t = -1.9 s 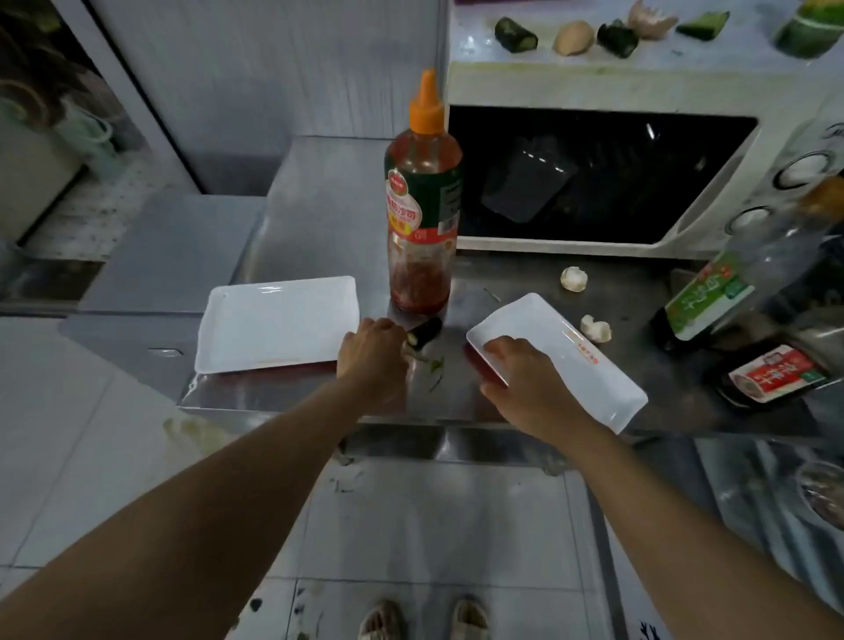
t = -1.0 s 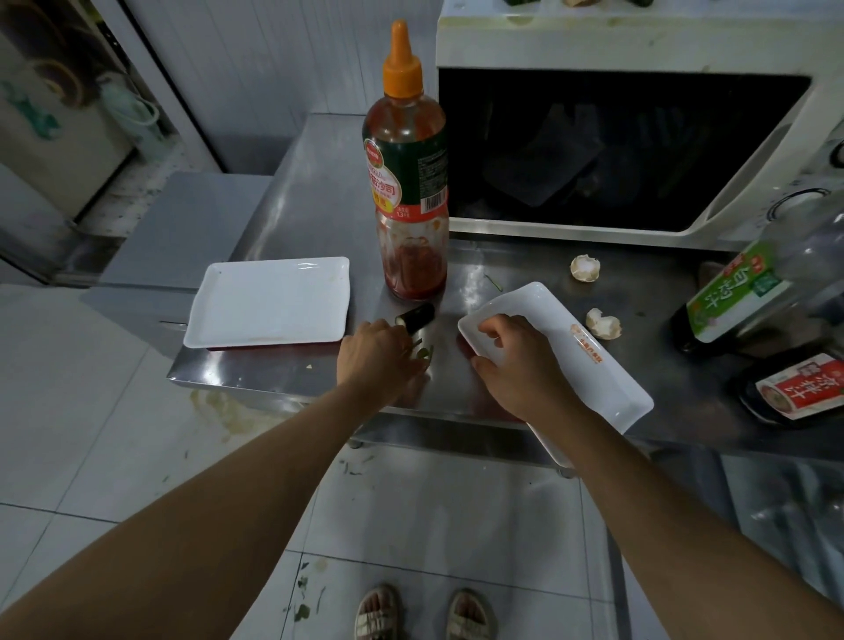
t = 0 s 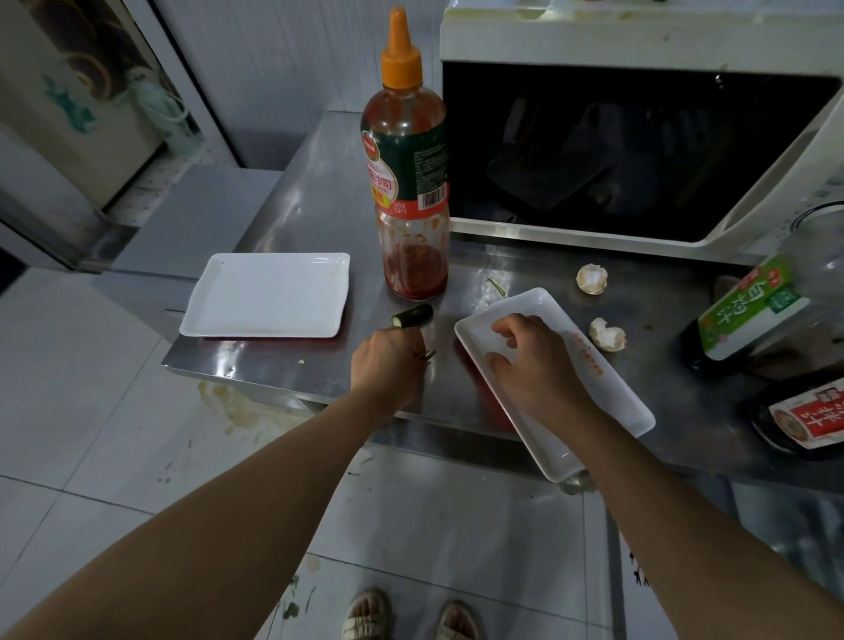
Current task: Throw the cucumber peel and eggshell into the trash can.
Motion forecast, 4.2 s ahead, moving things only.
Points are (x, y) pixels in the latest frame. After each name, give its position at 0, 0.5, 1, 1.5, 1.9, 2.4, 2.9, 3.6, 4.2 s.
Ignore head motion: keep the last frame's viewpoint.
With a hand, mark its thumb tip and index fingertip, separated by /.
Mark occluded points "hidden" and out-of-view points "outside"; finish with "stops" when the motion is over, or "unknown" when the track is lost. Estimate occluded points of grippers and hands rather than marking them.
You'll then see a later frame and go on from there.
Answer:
thin green vegetable scraps: (429, 355) (418, 317) (410, 304) (400, 302) (407, 329) (364, 289) (366, 303) (392, 310) hidden
thin green peel sliver: (496, 286) (496, 286) (496, 286) (492, 291) (455, 283) (379, 265) (374, 292) hidden hidden
left hand: (413, 351)/(416, 348) (419, 322)/(426, 321) (400, 318)/(418, 300) (396, 319)/(413, 308) (405, 303)/(413, 298) (359, 263)/(391, 269) (364, 280)/(383, 285) (402, 318)/(392, 307) (420, 324)/(407, 308)
right hand: (491, 350)/(496, 320) (503, 316)/(508, 292) (511, 280)/(506, 277) (517, 281)/(512, 280) (499, 255)/(486, 262) (403, 253)/(387, 244) (426, 254)/(416, 243) (468, 314)/(470, 278) (474, 309)/(478, 276)

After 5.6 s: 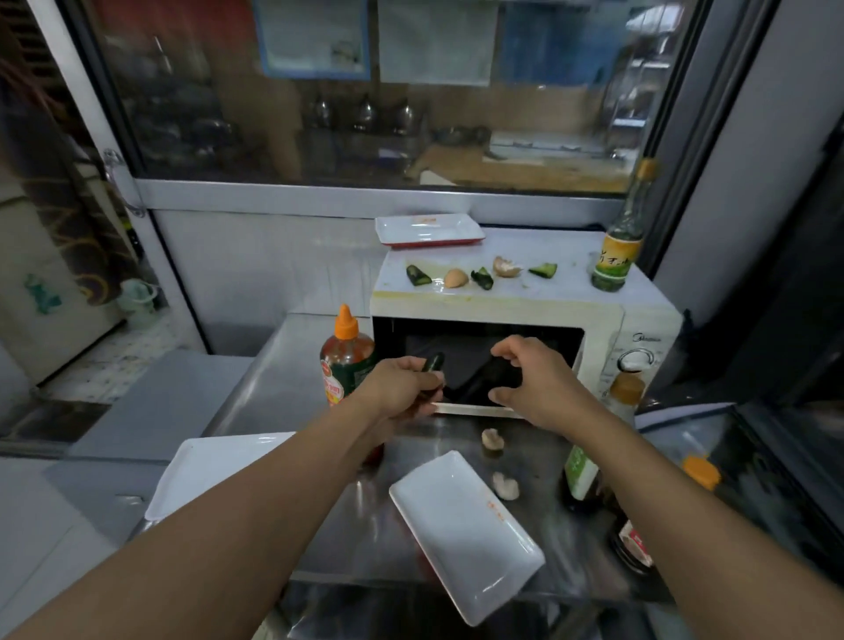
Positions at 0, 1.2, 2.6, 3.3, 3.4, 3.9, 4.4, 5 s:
dark cucumber end: (434, 363) (426, 250) (452, 238) (438, 235) (433, 234) (417, 248) (416, 254) (416, 259)
dark green cucumber chunk: (481, 278) (483, 275) (535, 266) (533, 252) (527, 245) (496, 237) (493, 239) (488, 240)
left hand: (442, 375)/(441, 373) (436, 266)/(436, 262) (455, 256)/(459, 249) (442, 248)/(444, 243) (435, 248)/(439, 242) (431, 280)/(420, 255) (438, 283)/(418, 262) (421, 284)/(412, 261)
right hand: (487, 387)/(492, 344) (477, 276)/(492, 266) (536, 271)/(540, 265) (536, 255)/(534, 246) (530, 248)/(527, 239) (498, 241)/(494, 233) (495, 243)/(492, 234) (489, 244)/(488, 235)

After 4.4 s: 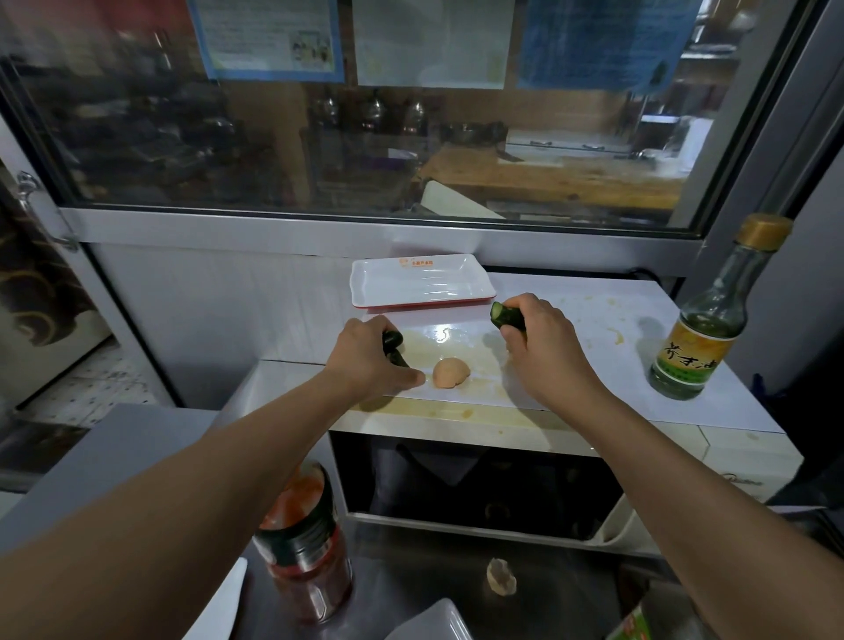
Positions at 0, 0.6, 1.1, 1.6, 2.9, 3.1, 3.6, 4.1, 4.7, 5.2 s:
dark cucumber end: (392, 339) (393, 343) (399, 348) (394, 338) (502, 474) (567, 626) hidden hidden hidden hidden
dark green cucumber chunk: (505, 314) (498, 316) (495, 322) (495, 321) (656, 540) outside hidden hidden hidden hidden
left hand: (425, 376)/(399, 340) (402, 373)/(392, 336) (395, 365)/(392, 337) (395, 355)/(402, 325) (503, 504)/(531, 481) outside unknown
right hand: (508, 322)/(504, 306) (499, 323)/(498, 307) (496, 330)/(495, 313) (495, 329)/(493, 312) (644, 548)/(662, 515) outside unknown

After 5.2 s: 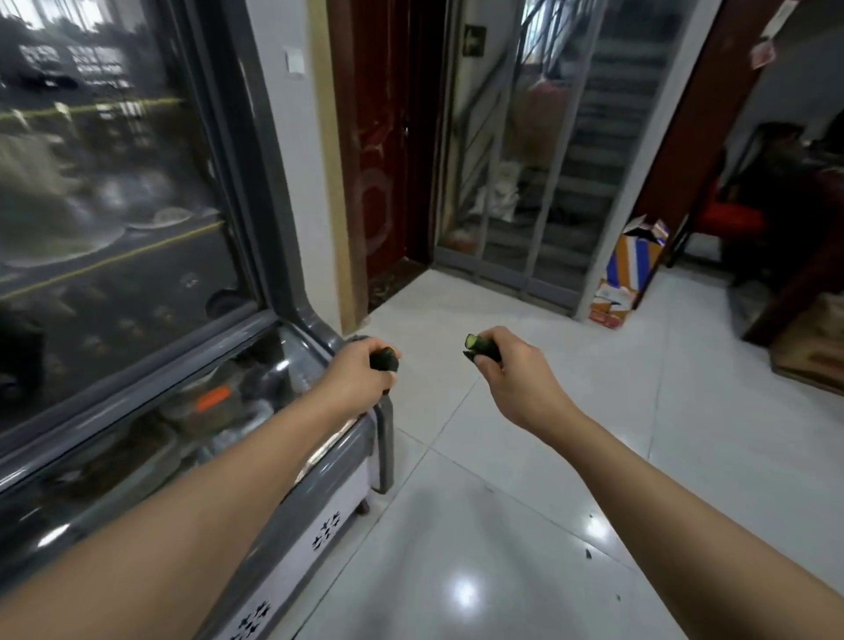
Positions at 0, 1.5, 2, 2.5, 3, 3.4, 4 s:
dark cucumber end: (384, 359) (448, 196) (438, 183) (404, 188) (368, 200) (357, 214) (363, 272)
dark green cucumber chunk: (480, 346) (485, 183) (460, 171) (417, 171) (372, 187) (348, 206) (348, 262)
left hand: (395, 367)/(404, 350) (452, 200)/(454, 195) (442, 188)/(442, 182) (409, 189)/(405, 187) (372, 201)/(367, 199) (361, 216)/(356, 212) (365, 269)/(359, 272)
right hand: (483, 344)/(479, 340) (484, 183)/(482, 183) (461, 170)/(457, 170) (419, 171)/(414, 172) (374, 185)/(368, 187) (351, 204)/(345, 207) (351, 262)/(347, 265)

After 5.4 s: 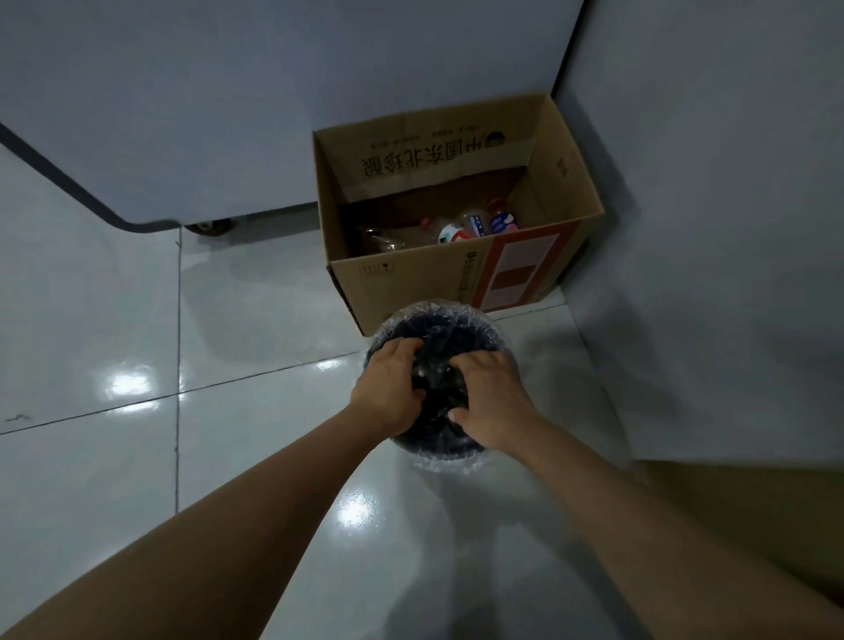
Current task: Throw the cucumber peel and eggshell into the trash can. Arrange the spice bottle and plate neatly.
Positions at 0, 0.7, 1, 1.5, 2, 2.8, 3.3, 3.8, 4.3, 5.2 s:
left hand: (422, 388)/(419, 334) (428, 369)/(416, 292) (393, 271)/(376, 160) unknown
right hand: (444, 405)/(450, 350) (472, 393)/(480, 317) (484, 299)/(495, 173) unknown

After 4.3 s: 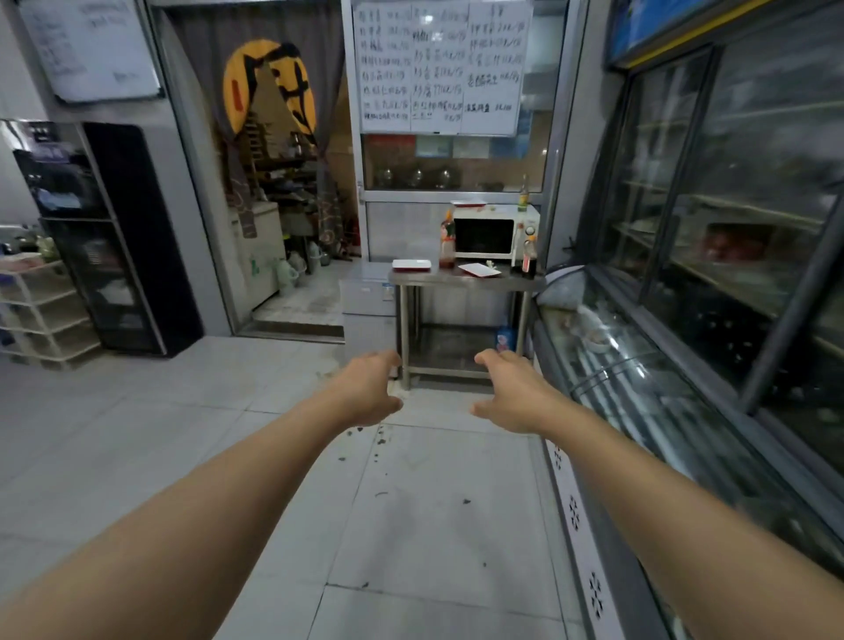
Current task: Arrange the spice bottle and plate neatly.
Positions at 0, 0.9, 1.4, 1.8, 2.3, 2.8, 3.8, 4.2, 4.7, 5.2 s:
left hand: (402, 398)/(399, 357) (445, 272)/(441, 255) (443, 239)/(442, 227) (455, 237)/(455, 229) (470, 235)/(468, 229) (474, 244)/(474, 239) (481, 257)/(481, 253) (487, 259)/(489, 256) (492, 265)/(494, 261) (489, 258)/(488, 256)
right hand: (469, 403)/(476, 352) (476, 271)/(479, 250) (469, 239)/(477, 226) (479, 236)/(487, 227) (496, 236)/(498, 229) (497, 252)/(497, 247) (495, 271)/(489, 267) (494, 266)/(495, 262) stops

